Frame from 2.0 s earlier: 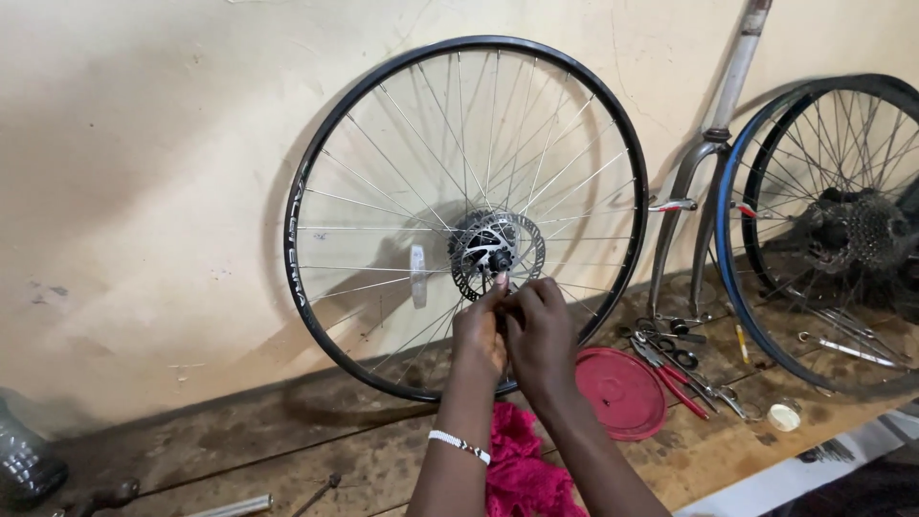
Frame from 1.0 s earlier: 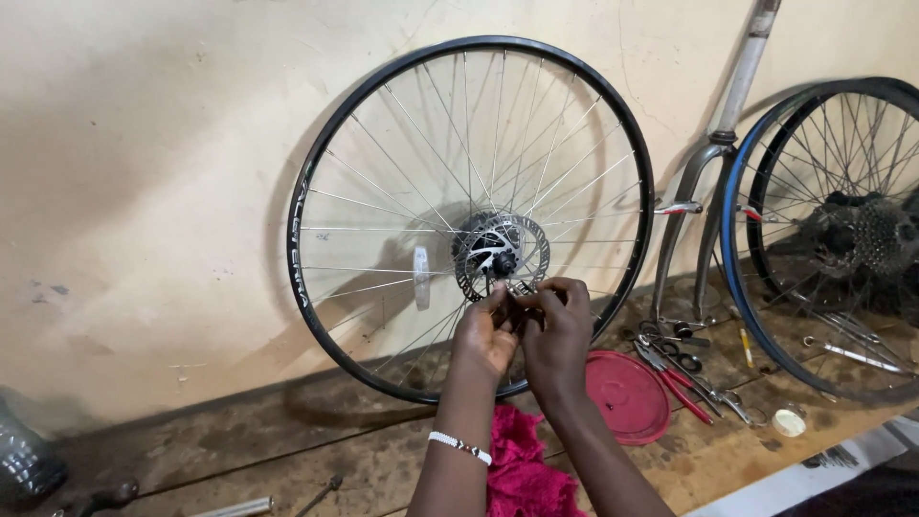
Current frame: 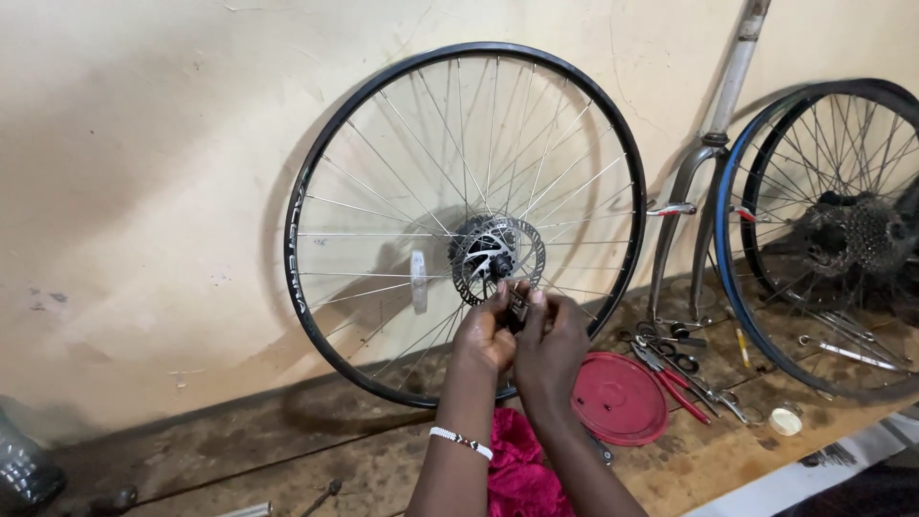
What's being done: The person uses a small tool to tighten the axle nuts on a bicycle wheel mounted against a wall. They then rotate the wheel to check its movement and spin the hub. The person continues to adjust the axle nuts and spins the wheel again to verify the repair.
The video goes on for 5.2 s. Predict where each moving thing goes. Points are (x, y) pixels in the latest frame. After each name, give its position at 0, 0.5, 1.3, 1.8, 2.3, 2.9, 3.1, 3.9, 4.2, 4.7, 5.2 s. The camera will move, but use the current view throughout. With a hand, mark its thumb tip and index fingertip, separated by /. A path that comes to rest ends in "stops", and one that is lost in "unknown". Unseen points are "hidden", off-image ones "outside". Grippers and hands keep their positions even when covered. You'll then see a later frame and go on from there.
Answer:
small black folding multi-tool: (518, 304) (523, 305) (561, 330) (661, 391) (658, 394) (548, 361) (531, 348) (503, 300) (488, 306) (493, 291) (489, 298)
left hand: (511, 285)/(520, 281) (510, 286)/(509, 297) (528, 302)/(533, 310) (606, 387)/(579, 394) (578, 382)/(574, 396) (544, 318)/(562, 325) (533, 306)/(544, 309) (426, 271)/(432, 268) (493, 279)/(489, 287) (432, 265)/(434, 272) (447, 262)/(451, 243)
right hand: (534, 300)/(537, 298) (529, 315)/(518, 302) (566, 340)/(558, 322) (661, 402)/(660, 390) (651, 403)/(659, 398) (548, 338)/(541, 351) (530, 326)/(523, 341) (509, 285)/(502, 303) (493, 291)/(484, 310) (501, 279)/(489, 291) (493, 279)/(485, 293)

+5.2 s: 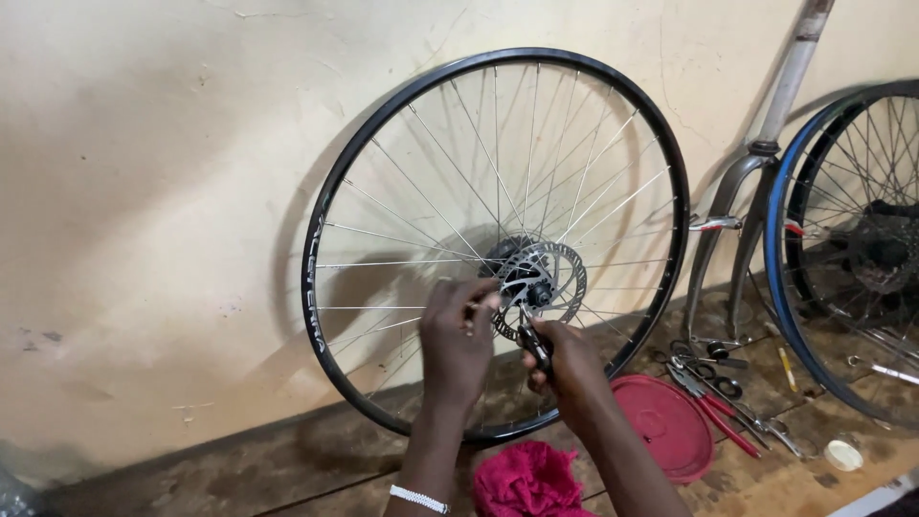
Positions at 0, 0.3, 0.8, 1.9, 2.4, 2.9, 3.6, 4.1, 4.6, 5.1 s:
black bicycle wheel with disc rotor and yellow rim tape: (510, 260) (510, 260) (510, 260) (526, 273) (522, 272) (523, 274) (533, 273) (541, 280) stops
small black folding multi-tool: (534, 342) (555, 341) (543, 351) (590, 323) (579, 317) (577, 309) (585, 309) (594, 318) (603, 328) (594, 332)
left hand: (490, 305)/(494, 282) (537, 327)/(548, 303) (477, 324)/(480, 304) (426, 149)/(396, 175) (421, 149)/(391, 175) (429, 149)/(392, 176) (457, 149)/(416, 179) (481, 162)/(427, 192) (471, 173)/(437, 196) (490, 179)/(445, 196)
right hand: (539, 320)/(529, 335) (549, 316)/(552, 354) (539, 321)/(537, 366) (576, 317)/(579, 336) (569, 306)/(567, 329) (574, 307)/(564, 336) (605, 301)/(591, 305) (605, 315)/(589, 319) (611, 310)/(591, 310) (603, 309)/(596, 318)

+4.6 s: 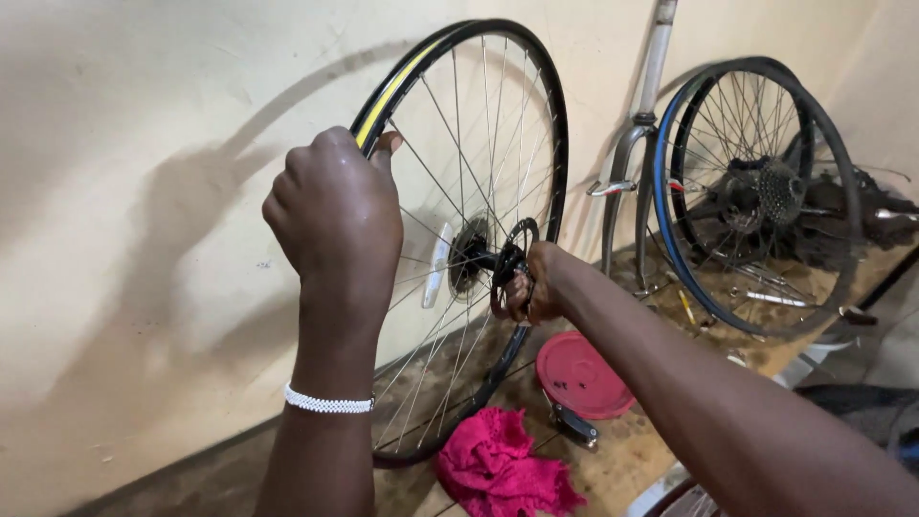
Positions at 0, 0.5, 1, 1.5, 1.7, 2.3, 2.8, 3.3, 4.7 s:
black bicycle wheel with disc rotor and yellow rim tape: (468, 253) (470, 261) (460, 255) (449, 245) (449, 242) (440, 237) (444, 233) (438, 234) (482, 253)
small black folding multi-tool: (528, 289) (521, 293) (514, 297) (507, 302) (510, 290) (500, 292) (488, 292) (484, 278) (558, 285)
left hand: (385, 147)/(354, 172) (404, 152)/(363, 172) (374, 143)/(337, 159) (320, 147)/(295, 170) (309, 147)/(293, 171) (335, 56)/(297, 92) (358, 56)/(320, 93) (355, 59)/(312, 96) (469, 242)/(478, 224)
right hand: (534, 272)/(516, 273) (527, 273)/(522, 282) (520, 262)/(506, 294) (509, 289)/(500, 297) (518, 270)/(504, 280) (491, 283)/(486, 293) (502, 265)/(476, 275) (496, 248)/(477, 266) (560, 258)/(545, 286)

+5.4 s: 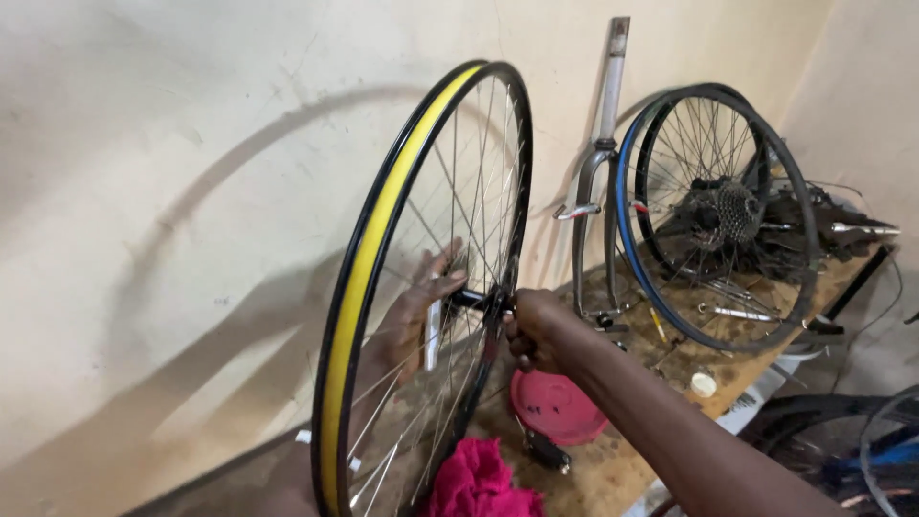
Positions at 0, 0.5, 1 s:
black bicycle wheel with disc rotor and yellow rim tape: (452, 294) (465, 303) (434, 304)
small black folding multi-tool: (513, 312) (534, 319) (525, 332)
left hand: (463, 266)/(450, 237) (423, 264)/(444, 288) (407, 311)/(423, 313)
right hand: (514, 299)/(506, 314) (530, 301)/(531, 324) (518, 286)/(501, 327)

